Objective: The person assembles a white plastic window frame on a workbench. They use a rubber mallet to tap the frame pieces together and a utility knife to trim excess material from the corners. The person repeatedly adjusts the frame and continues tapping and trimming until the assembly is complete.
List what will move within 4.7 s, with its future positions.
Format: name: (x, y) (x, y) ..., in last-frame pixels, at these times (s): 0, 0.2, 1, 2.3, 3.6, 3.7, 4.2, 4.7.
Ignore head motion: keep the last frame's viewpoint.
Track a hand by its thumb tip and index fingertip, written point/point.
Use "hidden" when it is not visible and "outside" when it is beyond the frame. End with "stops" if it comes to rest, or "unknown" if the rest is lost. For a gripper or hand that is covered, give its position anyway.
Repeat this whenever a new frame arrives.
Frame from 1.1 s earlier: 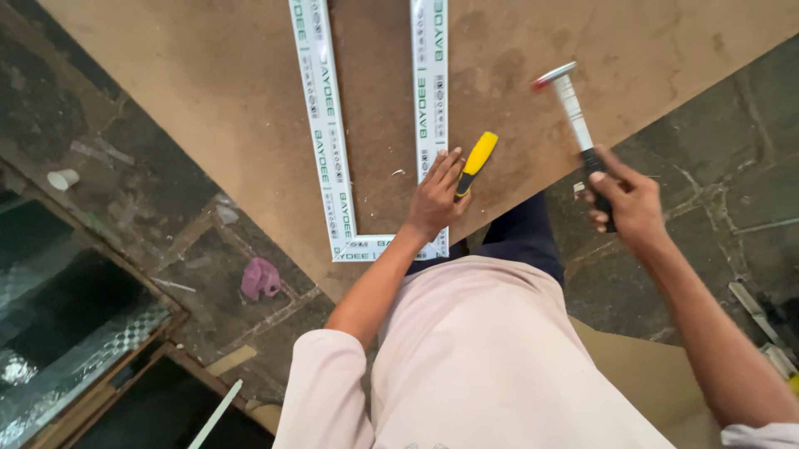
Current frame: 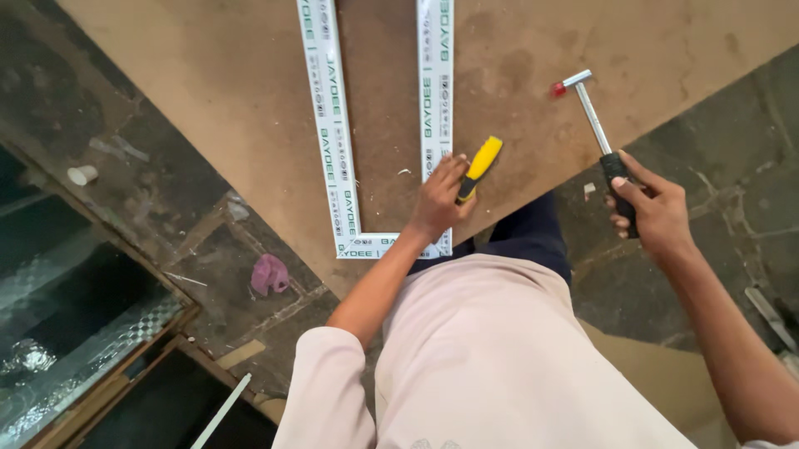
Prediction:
white plastic window frame: (383, 106) (383, 106) (383, 106) (383, 106) (347, 206) (361, 222) (377, 269) (399, 273)
yellow-handled chisel: (471, 183) (479, 178) (477, 178) (402, 116) (382, 220) (378, 231) (370, 139) (391, 139)
red-tipped mallet with black grip: (604, 150) (593, 171) (582, 154) (587, 197) (593, 214) (590, 207) (544, 177) (515, 141)
left hand: (471, 196)/(465, 171) (480, 188)/(472, 166) (475, 193)/(472, 176) (401, 119)/(395, 103) (394, 201)/(399, 208) (398, 219)/(399, 221) (386, 147)/(363, 144) (413, 149)/(385, 131)
right hand: (612, 189)/(615, 161) (603, 204)/(606, 176) (609, 182)/(605, 158) (570, 226)/(572, 224) (573, 251)/(573, 246) (571, 254)/(571, 245) (525, 220)/(529, 213) (492, 178)/(511, 159)

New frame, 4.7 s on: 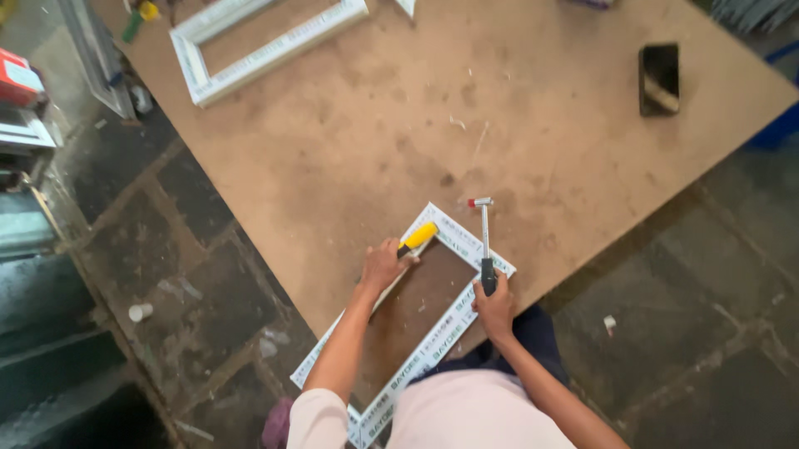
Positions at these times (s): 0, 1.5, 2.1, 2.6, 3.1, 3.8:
white plastic window frame: (403, 324) (446, 297) (441, 303) (424, 304) (412, 286) (412, 286)
yellow-handled chisel: (401, 251) (341, 304) (340, 300) (346, 291) (347, 287) (351, 311)
red-tipped mallet with black grip: (486, 252) (470, 333) (465, 312) (413, 290) (368, 242) (398, 250)
left hand: (416, 257)/(397, 246) (353, 304)/(342, 303) (346, 297)/(344, 305) (353, 286)/(350, 293) (353, 283)/(348, 292) (358, 306)/(353, 315)
right hand: (472, 276)/(485, 266) (484, 355)/(486, 330) (477, 340)/(482, 322) (424, 311)/(427, 290) (381, 251)/(377, 238) (408, 276)/(409, 248)

